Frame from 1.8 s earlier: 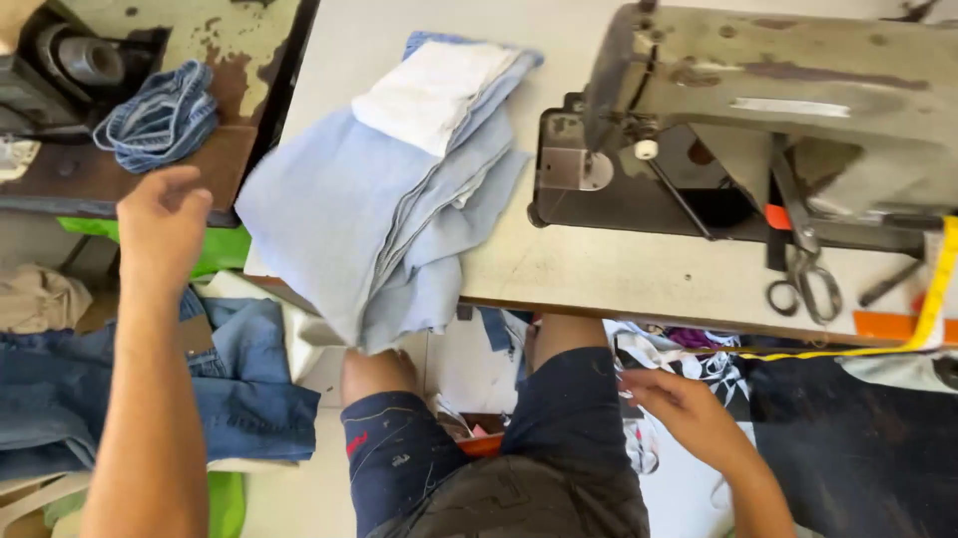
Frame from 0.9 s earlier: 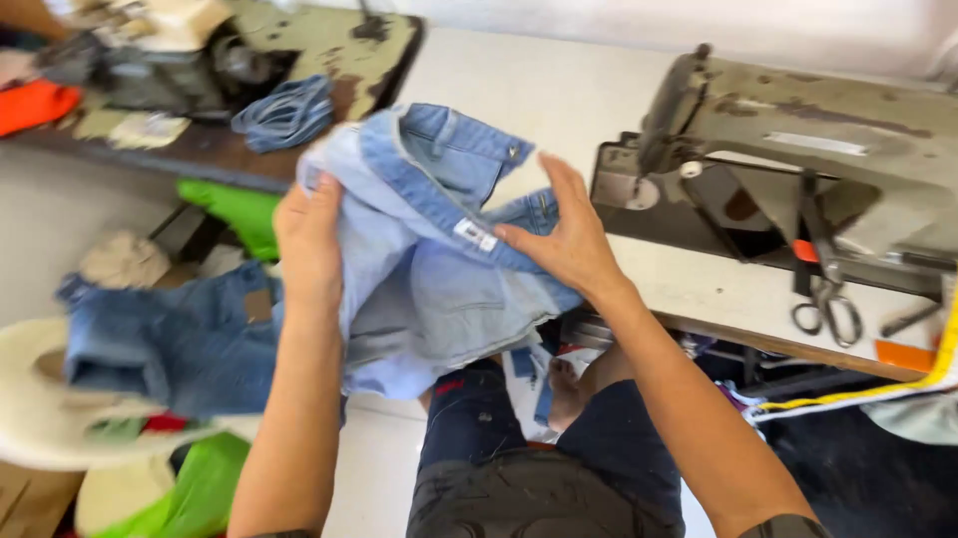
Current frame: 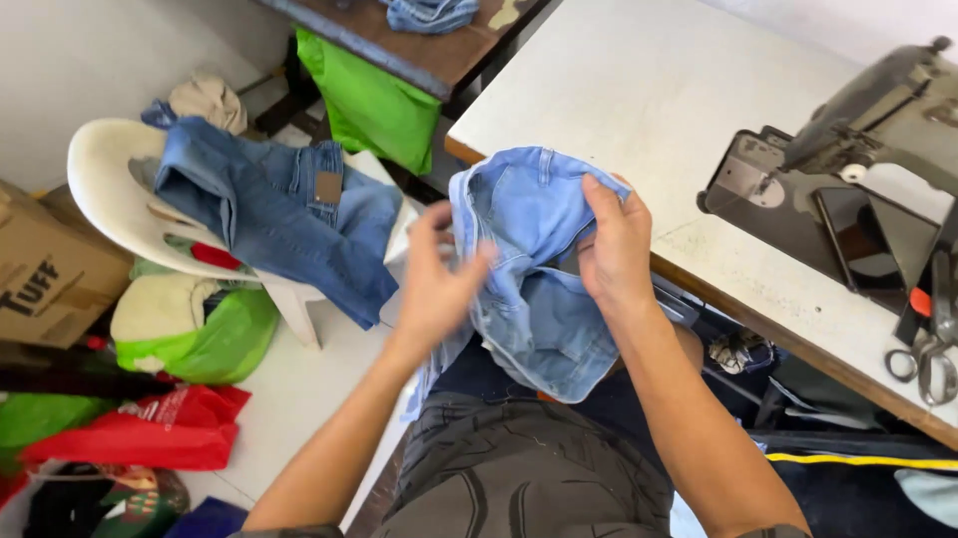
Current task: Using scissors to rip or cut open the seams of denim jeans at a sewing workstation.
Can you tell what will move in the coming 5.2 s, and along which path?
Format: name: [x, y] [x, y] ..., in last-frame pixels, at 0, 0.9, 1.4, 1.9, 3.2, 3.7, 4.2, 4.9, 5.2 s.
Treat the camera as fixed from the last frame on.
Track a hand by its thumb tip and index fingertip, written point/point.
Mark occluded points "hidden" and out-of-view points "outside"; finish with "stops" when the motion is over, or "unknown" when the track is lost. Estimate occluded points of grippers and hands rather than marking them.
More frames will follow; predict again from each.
light blue jeans: [524, 269] [483, 345] [480, 326] [469, 313] [486, 318] [488, 294] [475, 304] [480, 328] [477, 326]
large metal scissors: [934, 329] [934, 329] [934, 329] [934, 329] [934, 329] [934, 329] [950, 316] [627, 360] [594, 339]
left hand: [474, 237]/[443, 204] [482, 241]/[467, 243] [531, 341]/[527, 331] [534, 329]/[534, 316] [544, 280]/[552, 266] [563, 325]/[556, 322] [553, 324]/[550, 326] [563, 322]/[563, 320] [561, 318]/[560, 319]
right hand: [585, 180]/[587, 184] [579, 356]/[580, 350] [559, 328]/[561, 316] [555, 333]/[556, 320] [574, 326]/[566, 315] [617, 328]/[606, 313] [943, 314]/outside [631, 348]/[610, 351] [584, 340]/[586, 358]

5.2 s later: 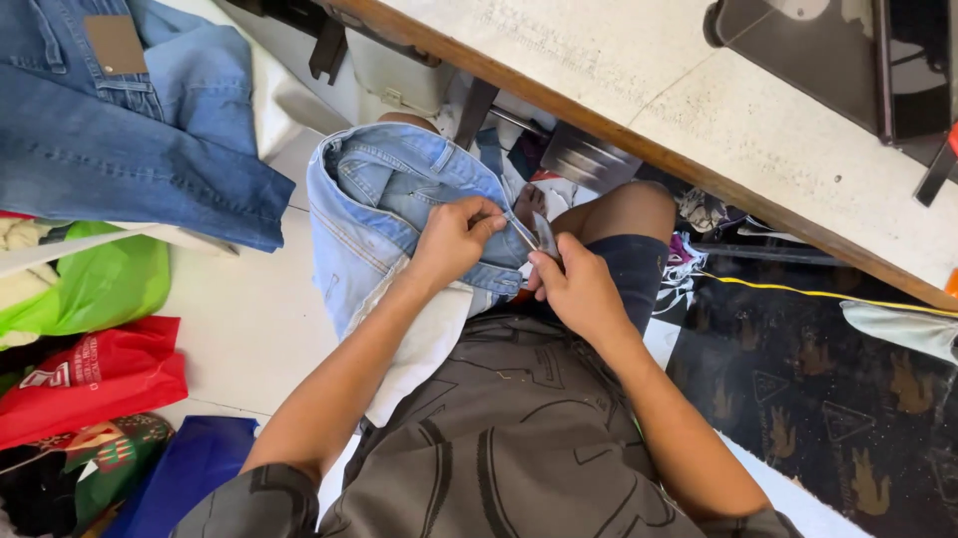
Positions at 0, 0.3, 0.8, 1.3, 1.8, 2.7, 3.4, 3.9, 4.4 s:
light blue jeans: [397, 239] [394, 240] [393, 237] [395, 234] [405, 235] [394, 229] [387, 240] [466, 230] [468, 233]
large metal scissors: [545, 247] [532, 239] [522, 224] [525, 215] [524, 207] [576, 264] [532, 239] [663, 282] [618, 338]
left hand: [500, 218]/[499, 218] [499, 218]/[498, 221] [502, 216]/[498, 220] [500, 212]/[499, 218] [506, 215]/[505, 221] [483, 217]/[486, 223] [469, 243]/[467, 260] [567, 224]/[573, 235] [571, 249]/[581, 254]
right hand: [533, 253]/[536, 274] [524, 255]/[536, 261] [519, 238]/[532, 244] [515, 230]/[527, 235] [521, 226]/[531, 229] [560, 272]/[562, 293] [500, 242]/[501, 230] [665, 215]/[632, 210] [597, 271]/[599, 283]

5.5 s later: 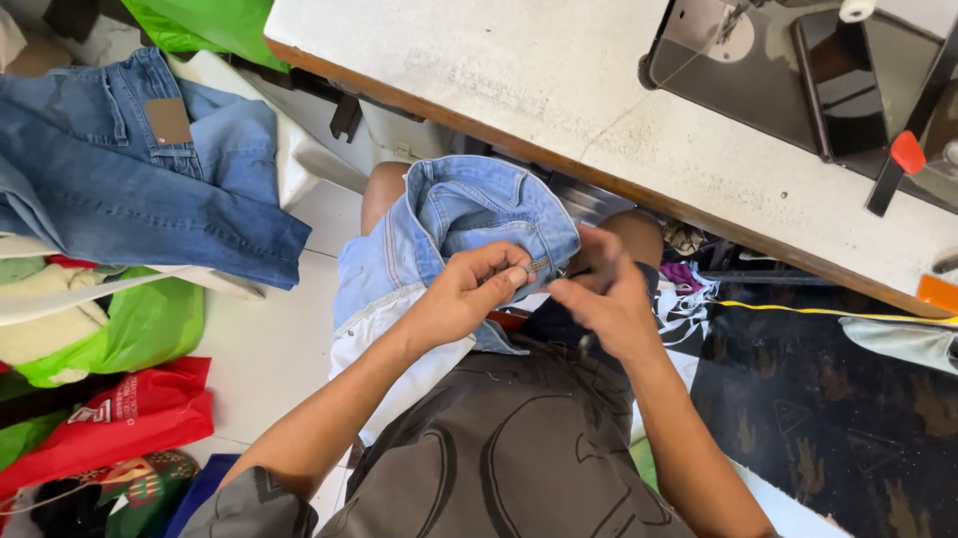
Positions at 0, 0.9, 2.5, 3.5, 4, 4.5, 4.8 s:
light blue jeans: [434, 254] [461, 289] outside [527, 1] outside outside outside
large metal scissors: [587, 314] [605, 303] hidden [508, 193] outside outside outside
left hand: [521, 275]/[530, 283] [495, 214]/[508, 182] outside [691, 27]/outside outside unknown
right hand: [552, 280]/[563, 253] [557, 295]/[552, 275] outside [480, 76]/[484, 90] outside outside outside

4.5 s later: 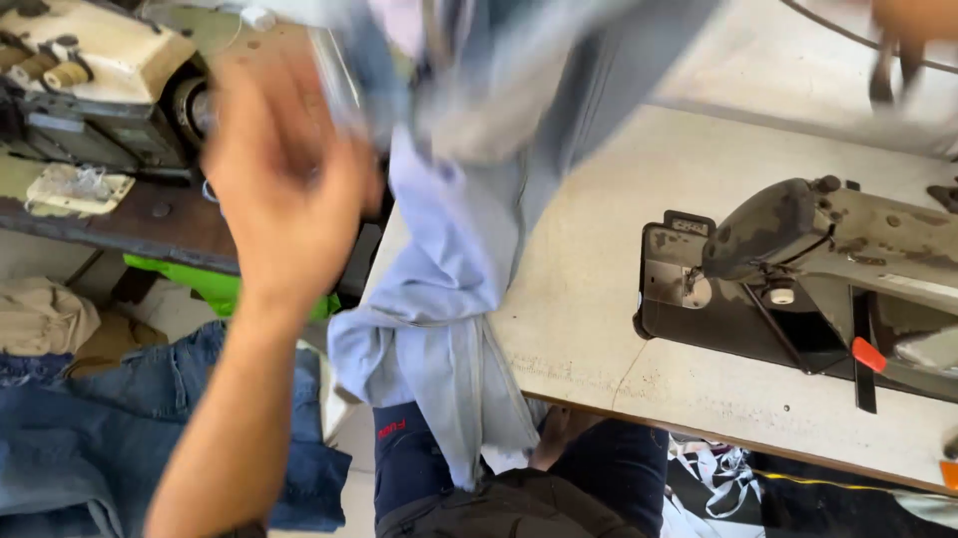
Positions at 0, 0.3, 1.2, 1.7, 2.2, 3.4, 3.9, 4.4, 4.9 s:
light blue jeans: [457, 224] [477, 271] [473, 282] [480, 283] [508, 275] [518, 269] [501, 272] [489, 276] [479, 273]
large metal scissors: [895, 52] [647, 195] [578, 346] [577, 376] [518, 363] [561, 410] [578, 372] [572, 362] [576, 360]
left hand: [344, 122]/[316, 81] [349, 309]/[359, 284] [452, 330]/[448, 339] [466, 345]/[472, 341] [480, 342]/[487, 338] [507, 332]/[507, 335] [489, 324]/[498, 338] [484, 320]/[492, 331] [483, 316]/[491, 330]
right hand: [748, 56]/[712, 62] [617, 220]/[609, 233] [551, 278]/[526, 277] [546, 300]/[528, 313] [508, 362]/[501, 377] [521, 332]/[524, 347] [523, 345]/[515, 337] [511, 343]/[512, 339] [510, 333]/[501, 334]

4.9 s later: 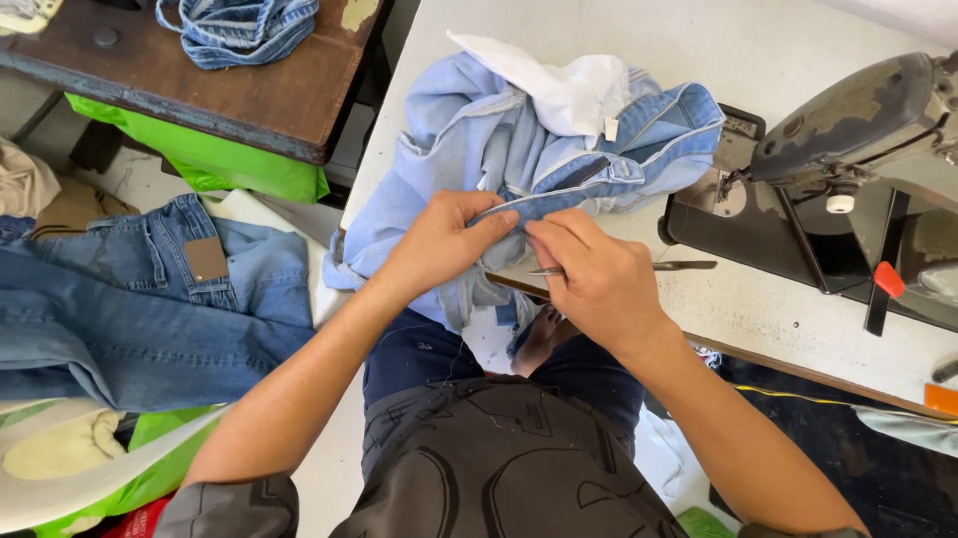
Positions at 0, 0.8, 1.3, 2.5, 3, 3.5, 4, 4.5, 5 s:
light blue jeans: [516, 157] [515, 162] [527, 165] [573, 177] [565, 174] [565, 174] [551, 176] [550, 177] [545, 183]
large metal scissors: [614, 269] [592, 253] [547, 281] [501, 230] [614, 273] [661, 260] [698, 270] [680, 377] [577, 282]
left hand: [506, 214]/[513, 231] [512, 223]/[519, 205] [516, 232]/[516, 235] unknown
right hand: [542, 233]/[530, 234] [552, 237]/[547, 239] [547, 265]/[534, 293] [498, 237]/[502, 248] [586, 269]/[585, 275] [653, 255]/[643, 274] [692, 274]/[694, 265] [664, 327]/[639, 326] [572, 275]/[555, 296]

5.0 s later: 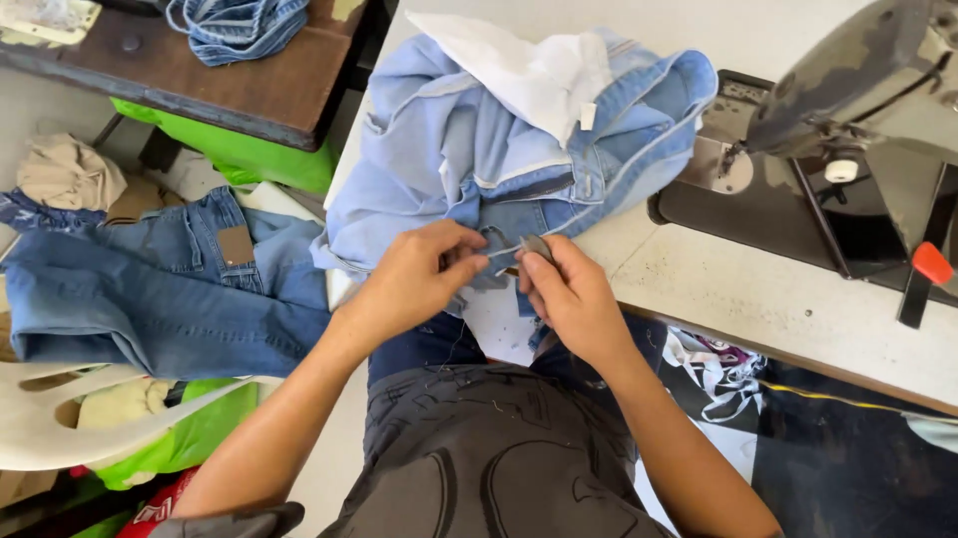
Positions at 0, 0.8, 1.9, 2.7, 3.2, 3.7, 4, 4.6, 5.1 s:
light blue jeans: [509, 157] [482, 156] [476, 146] [489, 151] [487, 149] [474, 149] stops
large metal scissors: [539, 257] [504, 258] [507, 245] [510, 237] [557, 262] [535, 286] [546, 279] [518, 261] [518, 259]
left hand: [477, 259]/[482, 248] [469, 257]/[481, 244] [468, 240]/[483, 226] [474, 232]/[486, 234] [476, 234]/[481, 225] [481, 257]/[489, 247] [483, 259]/[493, 252] [481, 250]/[495, 237] [483, 247]/[493, 236]
right hand: [533, 251]/[517, 272] [482, 271]/[484, 264] [484, 245]/[482, 245] [482, 232]/[492, 243] [521, 227]/[520, 233] [499, 253]/[494, 250] [513, 249]/[510, 252] [524, 258]/[503, 262] [504, 253]/[491, 257]

